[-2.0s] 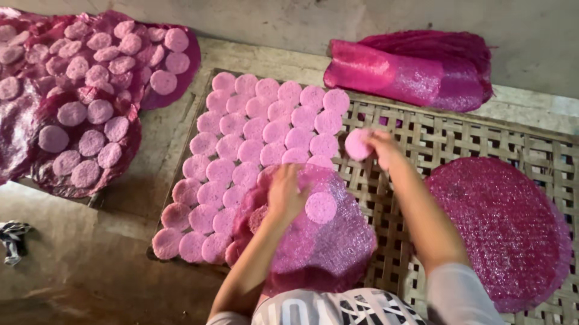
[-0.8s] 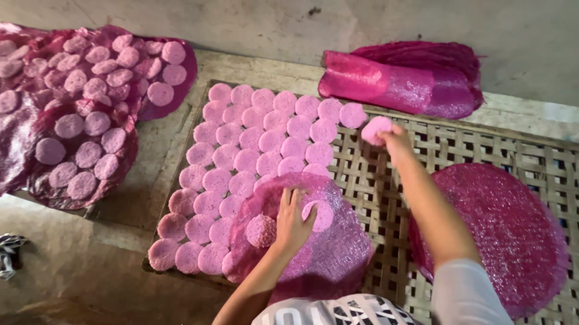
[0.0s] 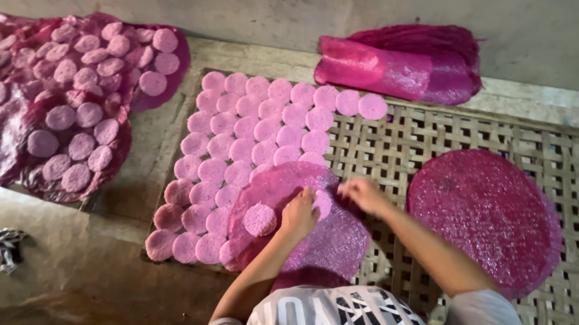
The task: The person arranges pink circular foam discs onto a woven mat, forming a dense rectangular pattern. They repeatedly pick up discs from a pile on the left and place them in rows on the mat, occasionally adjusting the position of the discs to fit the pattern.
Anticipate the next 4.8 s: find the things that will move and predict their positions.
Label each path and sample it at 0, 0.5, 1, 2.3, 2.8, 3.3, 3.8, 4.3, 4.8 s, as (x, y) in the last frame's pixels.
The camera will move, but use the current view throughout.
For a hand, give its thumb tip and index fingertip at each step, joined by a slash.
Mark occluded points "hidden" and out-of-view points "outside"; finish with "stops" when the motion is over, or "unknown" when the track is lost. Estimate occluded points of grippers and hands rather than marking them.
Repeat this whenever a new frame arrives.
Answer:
pink foam disc: (319, 205) (393, 129) (394, 110) (393, 105) stops
pink foam disc: (260, 220) (260, 220) (259, 220) (425, 114) (414, 113) (413, 107) stops
round magenta mesh sheet: (299, 226) (299, 226) (299, 226) (323, 212) (323, 211) (416, 187) (488, 207) stops
round dark red mesh sheet: (76, 146) (76, 146) (76, 146) (76, 146) (76, 146) (76, 146) (76, 146) (76, 146) (120, 154)
left hand: (318, 208)/(313, 195) (295, 207)/(286, 190) (253, 226)/(241, 219) (275, 228)/(271, 214) (277, 228)/(270, 212) (338, 223)/(334, 197) (289, 219)/(285, 200) (192, 209)/(182, 196) (97, 168)/(78, 164)
right hand: (346, 185)/(343, 187) (396, 133)/(394, 127) (395, 114)/(408, 97) (435, 107)/(431, 100) (418, 115)/(421, 106) (454, 180)/(460, 172) (524, 218)/(538, 211) (314, 138)/(316, 124) (198, 126)/(206, 118)

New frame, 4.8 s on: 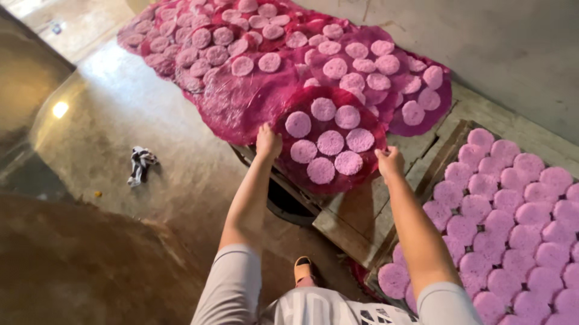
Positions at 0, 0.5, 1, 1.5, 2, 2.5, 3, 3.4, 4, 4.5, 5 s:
pink foam disc: (323, 109) (411, 135) (484, 213) (456, 199) (515, 264) (542, 240) (551, 241) stops
pink foam disc: (347, 117) (435, 155) (576, 258) (576, 258) (576, 258) (489, 222) (546, 261) (577, 259) stops
pink foam disc: (298, 125) (393, 127) (475, 214) (475, 214) (475, 214) (475, 214) (475, 214) (432, 206) (539, 260) outside outside
pink foam disc: (330, 143) (397, 163) (500, 264) (500, 264) (500, 264) (500, 264) (500, 264) (500, 264) (500, 264) (470, 264) (563, 316)
pink foam disc: (360, 140) (414, 185) (522, 292) (522, 292) (522, 292) (522, 292) (522, 292) (522, 292) (522, 292) (522, 292) hidden
pink foam disc: (303, 151) (373, 131) (454, 243) stops
pink foam disc: (348, 162) (381, 193) (478, 296) stops
pink foam disc: (321, 171) (368, 164) (449, 276) stops
round dark red mesh sheet: (327, 140) (394, 162) (474, 252) stops
left hand: (281, 133)/(270, 122) (347, 117)/(343, 114) (430, 191)/(433, 178) (464, 225)/(470, 208) (516, 268)/(512, 240) (447, 209)/(442, 196) (507, 249)/(503, 234) (407, 205)/(398, 191) (507, 266)/(501, 244) (442, 248)/(440, 236) (491, 297)/(495, 290)
right hand: (378, 148)/(387, 145) (446, 169)/(446, 171) (526, 315)/(526, 312) (504, 274)/(502, 269) (517, 262)/(509, 255) (546, 240)/(563, 231) (537, 256)/(527, 248) (563, 257)/(578, 246) (527, 253)/(507, 244) outside (522, 291)/(490, 283)

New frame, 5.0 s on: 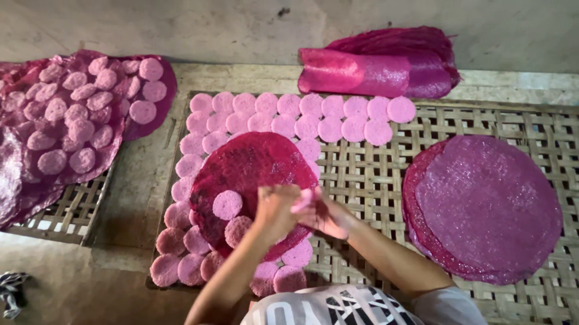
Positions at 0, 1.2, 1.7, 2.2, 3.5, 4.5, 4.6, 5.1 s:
pink foam disc: (303, 200) (400, 133) stops
pink foam disc: hidden (290, 201) (322, 153) (314, 150) (329, 150) stops
pink foam disc: (227, 205) (227, 205) (217, 203) (220, 198) (352, 151) stops
pink foam disc: (265, 226) (265, 226) (265, 226) (265, 226) (294, 230) (375, 152) stops
pink foam disc: (238, 231) (238, 231) (238, 231) (238, 231) (238, 231) (241, 227) (274, 234) (390, 156)
left hand: (296, 211)/(297, 203) (296, 212)/(292, 203) (225, 199)/(216, 191) (224, 197)/(215, 194) (302, 237)/(291, 217) (250, 233)/(243, 227) (273, 237)/(265, 228) (277, 237)/(269, 227)
right hand: (317, 187)/(299, 197) (313, 202)/(305, 202) (331, 154)/(329, 149) (316, 156)/(316, 144) (312, 209)/(301, 211) (294, 223)/(286, 222) (294, 221)/(277, 226) (397, 153)/(398, 143)

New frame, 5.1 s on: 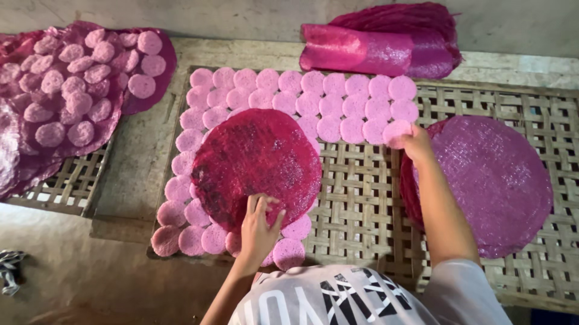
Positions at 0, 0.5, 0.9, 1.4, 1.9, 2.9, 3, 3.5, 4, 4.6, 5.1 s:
pink foam disc: (397, 135) (411, 127) (411, 127) (411, 127) (411, 127) (411, 127) (411, 127) hidden hidden hidden hidden
round dark red mesh sheet: (257, 171) (257, 171) (257, 171) (270, 165) (268, 161) (449, 183) (449, 183) hidden hidden hidden hidden
round magenta mesh sheet: (11, 152) (11, 152) (11, 152) (11, 152) (11, 152) (11, 152) (11, 152) (11, 152) (11, 152) (61, 169) outside
pink foam disc: outside outside outside outside outside outside outside outside outside (39, 124) outside
left hand: (283, 211)/(275, 201) (280, 210)/(273, 201) (272, 213)/(264, 204) (283, 206)/(277, 196) (285, 204)/(279, 195) (234, 231)/(226, 223) (213, 249)/(203, 241) (119, 321)/(107, 320) (86, 251)/(72, 247) (48, 188)/(35, 188) outside
right hand: (403, 133)/(405, 123) (420, 104)/(421, 92) (410, 109)/(413, 95) (309, 131)/(315, 127) (310, 120)/(314, 118) (402, 161)/(413, 153) (329, 167)/(341, 153) (158, 183)/(155, 176) (118, 146)/(116, 144) (101, 119)/(101, 112) (54, 111)/(55, 107)

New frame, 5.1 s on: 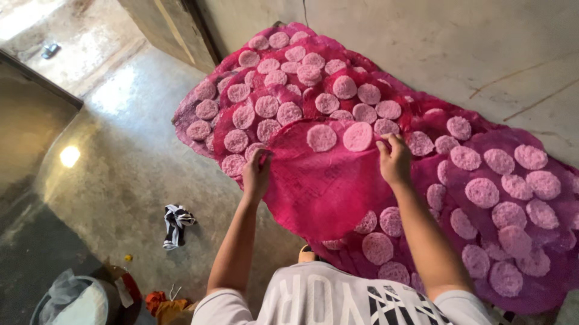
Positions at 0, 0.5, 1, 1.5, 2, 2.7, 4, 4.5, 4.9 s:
round magenta mesh sheet: (324, 179) (325, 175) (347, 178) (359, 156) (358, 112) (383, 96) (283, 162) (449, 264) outside
pink foam disc: (357, 136) (351, 134) (372, 130) (375, 110) (386, 77) (416, 47) (315, 116) (550, 267) outside
pink foam disc: (321, 138) (319, 132) (339, 134) (344, 114) (359, 69) (382, 47) (288, 117) (509, 229) outside
left hand: (271, 157)/(268, 153) (278, 152)/(270, 150) (304, 146)/(303, 143) (316, 144)/(315, 137) (325, 92)/(321, 81) (345, 71)/(347, 60) (257, 132)/(257, 123) (423, 184)/(420, 178) outside
right hand: (379, 142)/(383, 138) (366, 148)/(374, 142) (398, 145)/(403, 140) (408, 141)/(415, 137) (412, 113)/(422, 116) (439, 81)/(454, 74) (329, 156)/(340, 150) (526, 321)/(539, 311) outside

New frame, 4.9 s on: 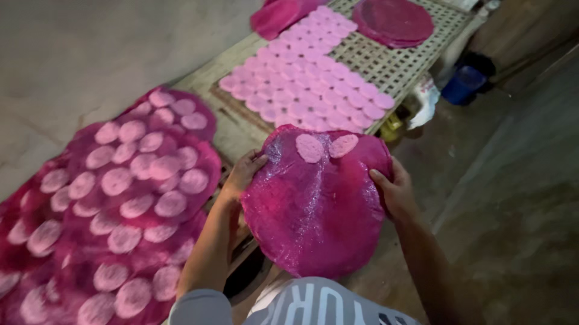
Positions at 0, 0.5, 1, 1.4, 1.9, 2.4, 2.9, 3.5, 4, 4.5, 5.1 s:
round dark red mesh sheet: (394, 18) (394, 18) (394, 18) (390, 34) (395, 41) outside outside hidden hidden hidden hidden
stack of round mesh sheets: (393, 21) (393, 21) (393, 21) (381, 47) (387, 53) outside outside hidden hidden hidden hidden
round magenta mesh sheet: (317, 200) (317, 132) (305, 134) (305, 134) (305, 134) (305, 134) (305, 134) (305, 134) (305, 134) (305, 134) (308, 139)
pink foam disc: (343, 145) (331, 80) (322, 83) (322, 83) (322, 83) (322, 83) (322, 83) (316, 93) (320, 91) (330, 79) (330, 79)
pink foam disc: (309, 148) (302, 90) (293, 94) (293, 94) (293, 94) (293, 94) (293, 94) (293, 94) (283, 109) (342, 83) (349, 70)
left hand: (266, 158)/(271, 157) (262, 114)/(262, 114) (242, 150)/(225, 149) (277, 181)/(266, 178) (298, 147)/(291, 145) (328, 136)/(323, 131) (343, 122)/(335, 118) (312, 103)/(302, 104) (278, 118)/(257, 119) (345, 87)/(334, 87) (344, 117)/(332, 109)
right hand: (371, 170)/(371, 154) (361, 106)/(359, 96) (403, 68)/(410, 63) (407, 52)/(432, 40) (410, 45)/(414, 40) outside (509, 16)/outside (339, 95)/(332, 94) (319, 94)/(316, 92) (331, 89)/(323, 97) (338, 85)/(337, 79)

